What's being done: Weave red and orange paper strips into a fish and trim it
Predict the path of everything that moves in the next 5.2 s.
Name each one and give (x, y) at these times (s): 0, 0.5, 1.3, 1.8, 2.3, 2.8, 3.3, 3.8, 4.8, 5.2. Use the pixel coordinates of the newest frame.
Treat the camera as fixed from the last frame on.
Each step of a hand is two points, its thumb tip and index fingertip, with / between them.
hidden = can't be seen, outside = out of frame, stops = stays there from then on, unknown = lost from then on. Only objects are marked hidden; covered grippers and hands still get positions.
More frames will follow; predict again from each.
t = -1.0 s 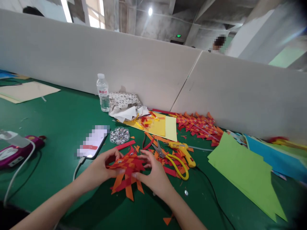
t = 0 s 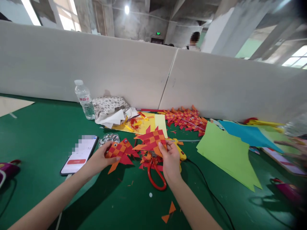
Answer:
pair of woven paper fish with googly eyes: (120, 152) (116, 153) (110, 153) stops
red-orange woven fish with googly eye: (152, 139) (137, 151) (125, 147) (144, 161) (140, 145) (131, 144) stops
yellow hot glue gun: (177, 146) (177, 146) (177, 146) (177, 146) (173, 142) (175, 138) (168, 139) (159, 143) stops
left hand: (122, 154)/(119, 144) (132, 162)/(133, 154) (119, 143)/(119, 145) (140, 159)/(144, 159) (141, 149)/(140, 150) (134, 147)/(133, 146) (135, 150)/(135, 147) (137, 152)/(135, 151) (137, 151)/(136, 149) (135, 149)/(134, 148)
right hand: (160, 142)/(163, 142) (147, 149)/(149, 146) (151, 156)/(150, 156) (151, 159)/(148, 160) (169, 143)/(174, 139) (176, 144)/(183, 141) (167, 147)/(177, 146) (161, 153)/(166, 150) stops

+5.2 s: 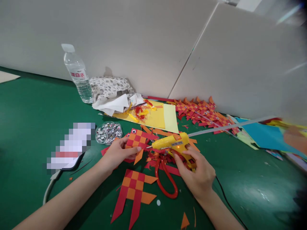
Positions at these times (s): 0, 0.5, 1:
red-orange woven fish with googly eye: (139, 141) (136, 138) (132, 137)
red-orange woven piece with long tails: (133, 185) (133, 185) (154, 170)
yellow hot glue gun: (176, 143) (186, 140) (189, 142)
left hand: (142, 147)/(140, 144) (141, 146)/(136, 143) (138, 143)/(133, 142)
right hand: (177, 154)/(183, 152) (183, 144)/(189, 139) (148, 171)/(157, 175)

